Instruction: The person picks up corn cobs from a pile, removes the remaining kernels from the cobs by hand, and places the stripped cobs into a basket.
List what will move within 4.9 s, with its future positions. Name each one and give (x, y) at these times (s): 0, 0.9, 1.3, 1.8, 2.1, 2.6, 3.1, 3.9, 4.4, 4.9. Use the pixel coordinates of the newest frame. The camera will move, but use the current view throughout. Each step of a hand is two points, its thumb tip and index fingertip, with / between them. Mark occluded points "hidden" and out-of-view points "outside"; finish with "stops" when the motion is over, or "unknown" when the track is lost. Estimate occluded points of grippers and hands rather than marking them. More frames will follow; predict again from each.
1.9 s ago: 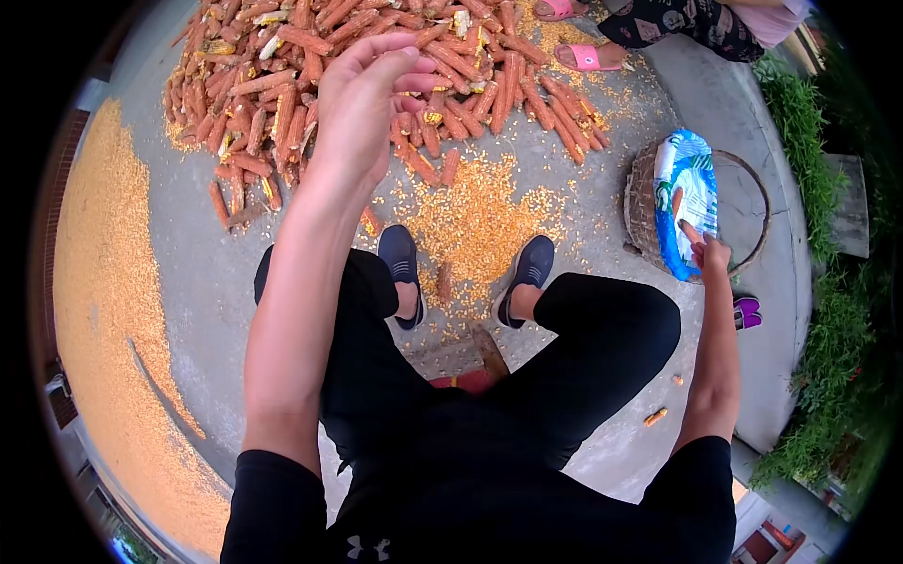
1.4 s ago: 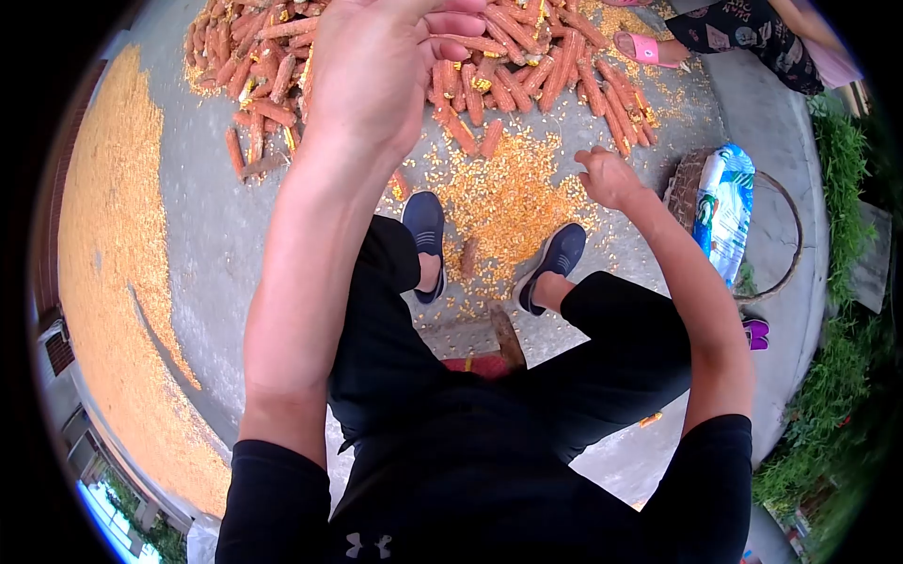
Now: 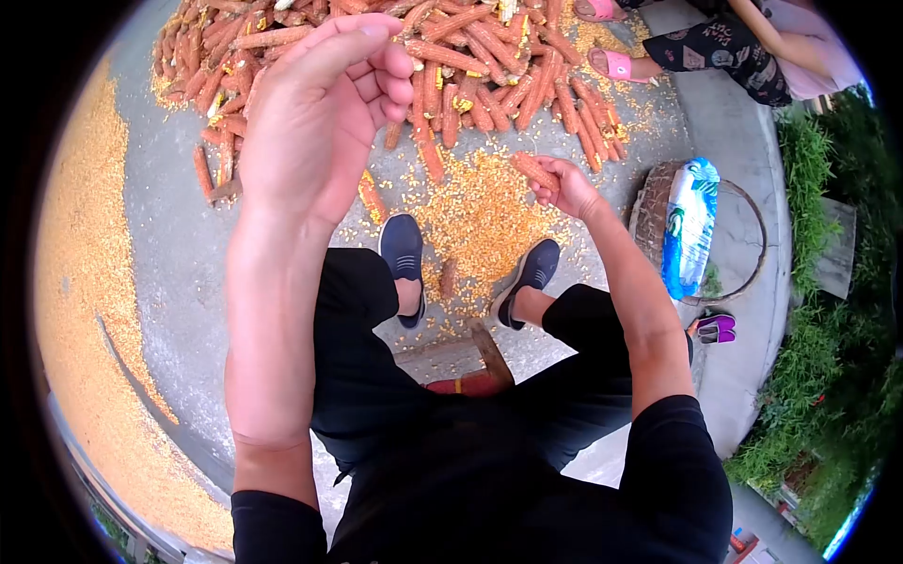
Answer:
reddish corn cob with a few kernels at the tip: hidden (306, 216) (306, 216) (320, 208) (342, 191) (512, 137) (631, 199) (624, 200) (623, 184) (629, 180)
left hand: (362, 26)/(403, 23) (346, 82)/(336, 101) (304, 161)/(291, 171) (313, 191)/(316, 198) (334, 178)/(334, 176) (483, 148)/(493, 114) (604, 121)/(600, 108) (604, 90)/(601, 100) (593, 59)/(617, 80) (571, 58)/(578, 75)
right hand: (543, 164)/(521, 160) (666, 253)/(657, 238) (632, 266)/(630, 250) (642, 261)/(635, 238) (638, 269)/(632, 244) (624, 257)/(630, 220) (612, 229)/(639, 206) (630, 220)/(622, 213) (608, 222)/(599, 200) (627, 210)/(637, 190)

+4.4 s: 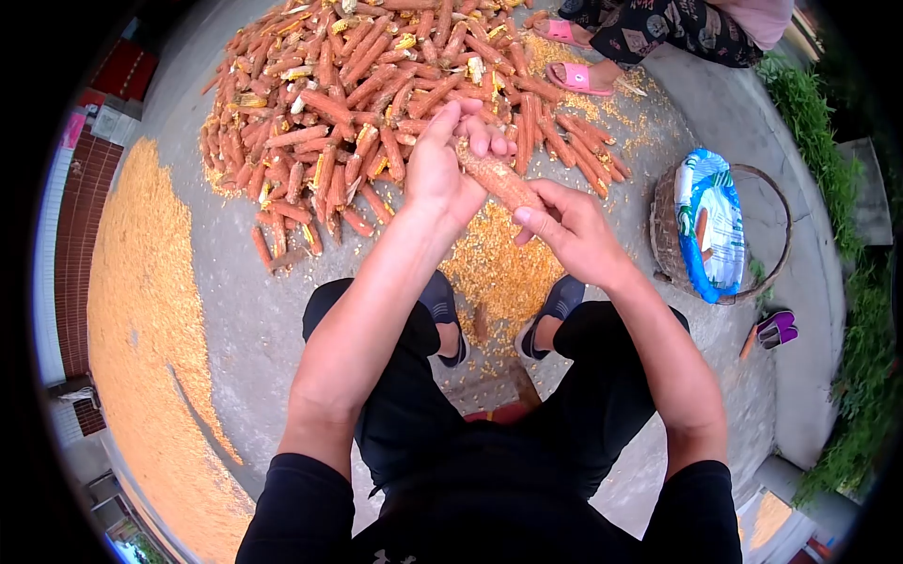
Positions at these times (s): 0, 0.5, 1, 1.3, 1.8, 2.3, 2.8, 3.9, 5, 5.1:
reddish corn cob with a few kernels at the tip: (498, 179) (548, 179) (731, 225) hidden hidden hidden hidden hidden hidden hidden
corn cob partly covered in yellow kernels: (403, 259) (403, 259) (403, 259) (403, 259) (401, 257) (430, 228) (543, 175) (573, 162) (568, 152) (565, 161)
left hand: (452, 100)/(476, 105) (448, 106)/(469, 114) (444, 160)/(446, 160) (412, 186)/(409, 189) (400, 246)/(389, 255) (439, 227)/(434, 233) (548, 182)/(554, 183) (545, 141)/(553, 172) (566, 166)/(556, 138) (562, 173)/(547, 146)
right hand: (520, 217)/(516, 203) (564, 207)/(572, 187) (712, 210)/(702, 222) (661, 198)/(657, 196) (629, 199)/(628, 189) (602, 199)/(602, 183) (580, 143)/(578, 129) (583, 108)/(578, 111) (609, 115)/(597, 113) (588, 123)/(581, 131)

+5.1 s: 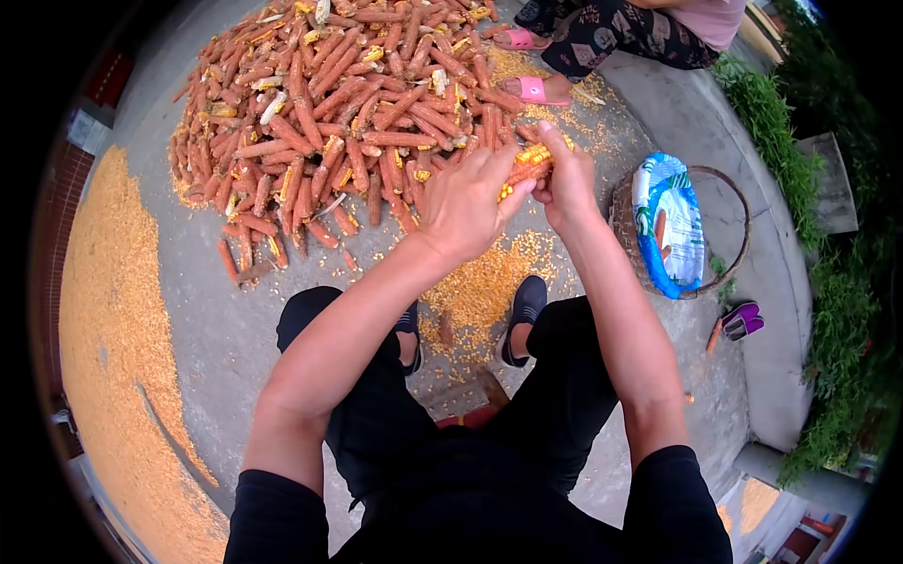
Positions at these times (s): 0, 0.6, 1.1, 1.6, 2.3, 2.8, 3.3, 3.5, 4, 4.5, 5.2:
corn cob partly covered in yellow kernels: (525, 165) (533, 156) (533, 167) (541, 170) (541, 170) (519, 180) (514, 185) (511, 187) (508, 193) (528, 180) (533, 149)
left hand: (522, 174)/(508, 150) (508, 140)/(529, 169) (532, 196)/(501, 176) (517, 151)/(514, 162) (536, 169)/(539, 189) (503, 158)/(515, 184) (503, 157)/(515, 184) (499, 155)/(517, 181) (498, 161)/(511, 185) (526, 166)/(533, 185) (519, 185)/(502, 167)
right hand: (546, 129)/(540, 136) (557, 127)/(550, 121) (549, 125)/(541, 131) (550, 130)/(554, 135) (551, 129)/(551, 116) (528, 137)/(536, 145) (537, 135)/(532, 143) (528, 136)/(530, 147) (527, 139)/(527, 143) (555, 128)/(542, 128) (502, 142)/(526, 136)

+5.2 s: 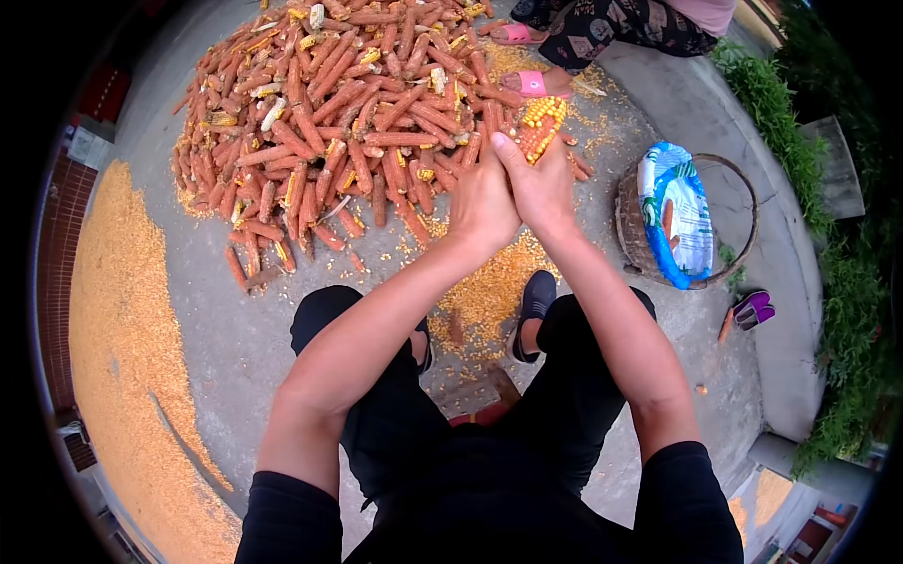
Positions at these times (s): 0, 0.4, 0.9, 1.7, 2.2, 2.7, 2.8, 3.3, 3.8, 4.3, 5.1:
corn cob partly covered in yellow kernels: (532, 141) (528, 136) (516, 135) (528, 152) (511, 151) (523, 163) (518, 164) (513, 166) (508, 173) (502, 164) (497, 159)
left hand: (521, 179)/(502, 161) (538, 185)/(540, 172) (531, 198)/(526, 181) (541, 190)/(541, 159) (533, 197)/(527, 185) (515, 200)/(502, 177) (514, 191)/(501, 171) (508, 191)/(494, 178) (515, 209)/(519, 198) (524, 192)/(522, 184) (515, 192)/(504, 191)
right hand: (500, 136)/(525, 129) (527, 124)/(532, 130) (504, 139)/(516, 137) (526, 123)/(530, 138) (533, 123)/(525, 141) (515, 135)/(535, 132) (510, 139)/(526, 139) (499, 142)/(524, 125) (514, 141)/(524, 146) (484, 152)/(501, 143) (515, 137)/(524, 154)

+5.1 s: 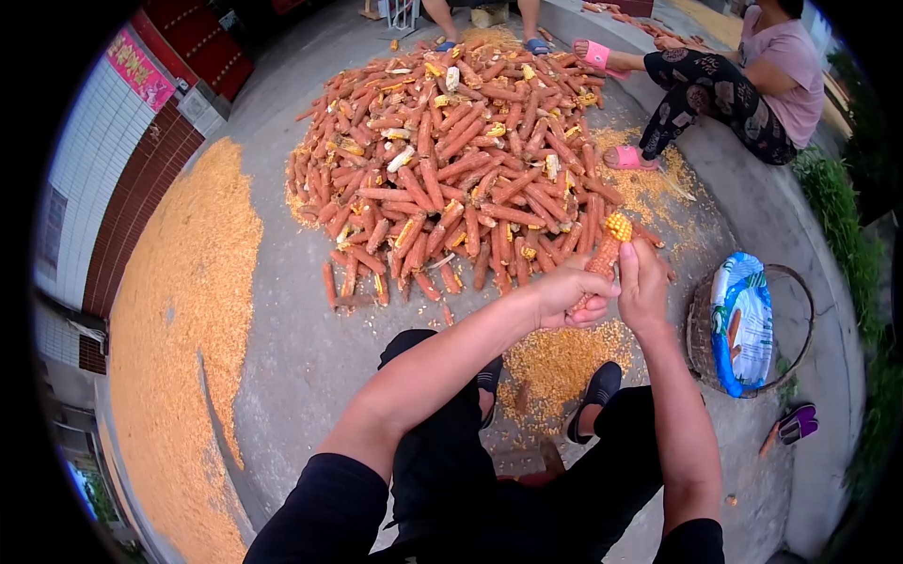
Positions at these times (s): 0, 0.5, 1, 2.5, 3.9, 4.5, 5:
corn cob partly covered in yellow kernels: (604, 259) (614, 263) (610, 282) (608, 282) (606, 278) stops
left hand: (614, 290)/(605, 287) (612, 286)/(608, 250) (611, 310)/(614, 303) (616, 318)/(605, 315) (610, 302)/(612, 297) (607, 288)/(609, 283) (614, 301)/(609, 297)

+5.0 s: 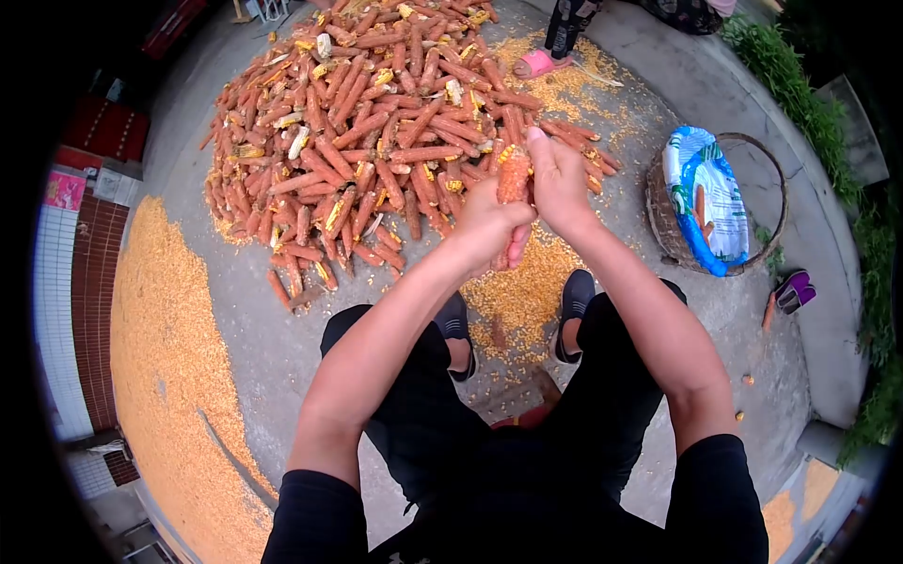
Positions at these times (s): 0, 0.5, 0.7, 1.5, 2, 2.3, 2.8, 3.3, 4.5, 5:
corn cob partly covered in yellow kernels: (512, 190) (502, 197) (495, 203) (486, 206) (492, 210) (492, 204) (493, 216) (488, 214) (500, 190) (500, 187)
left hand: (536, 210)/(529, 207) (529, 194)/(526, 194) (473, 137)/(520, 179) (475, 141)/(501, 152) (486, 139)/(507, 145) (481, 137)/(510, 148) (490, 151)/(513, 157) (502, 157)/(517, 142) (517, 183)/(513, 129) (520, 170)/(518, 124)
right hand: (534, 130)/(525, 167) (521, 144)/(516, 139) (519, 152)/(515, 141) (514, 168)/(516, 151) (505, 179)/(507, 169) (515, 161)/(516, 145) (510, 171)/(511, 166) (510, 165)/(495, 140) (519, 160)/(522, 150) (536, 137)/(535, 133)

